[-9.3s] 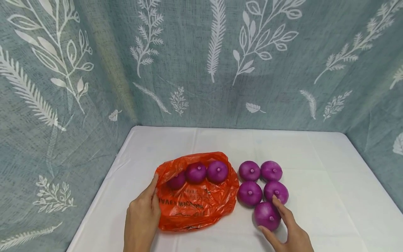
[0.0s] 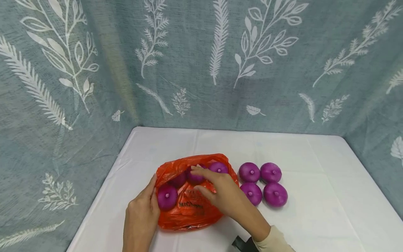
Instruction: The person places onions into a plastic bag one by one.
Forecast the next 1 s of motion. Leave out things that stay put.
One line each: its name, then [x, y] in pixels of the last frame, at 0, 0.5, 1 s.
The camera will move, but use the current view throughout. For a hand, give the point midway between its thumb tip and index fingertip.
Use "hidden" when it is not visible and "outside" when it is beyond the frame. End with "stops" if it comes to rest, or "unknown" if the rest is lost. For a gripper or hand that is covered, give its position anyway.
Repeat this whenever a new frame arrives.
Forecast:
right hand: [181, 180] [208, 169] [233, 168]

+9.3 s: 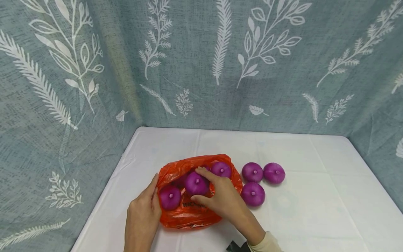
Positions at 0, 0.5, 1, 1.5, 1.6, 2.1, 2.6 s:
purple onion: [196, 183] [192, 187] [190, 191] stops
right hand: [182, 181] [178, 185] [176, 188] [176, 189] [176, 189] [175, 189] [180, 186]

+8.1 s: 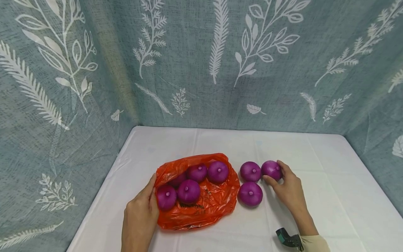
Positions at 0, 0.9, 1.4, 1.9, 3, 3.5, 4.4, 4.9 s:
purple onion: [271, 171] [269, 163] [259, 162] [242, 165] [211, 180] [209, 184] [210, 187] [210, 187]
right hand: [259, 169] [255, 162] [245, 162] [228, 164] [196, 180] [194, 183] stops

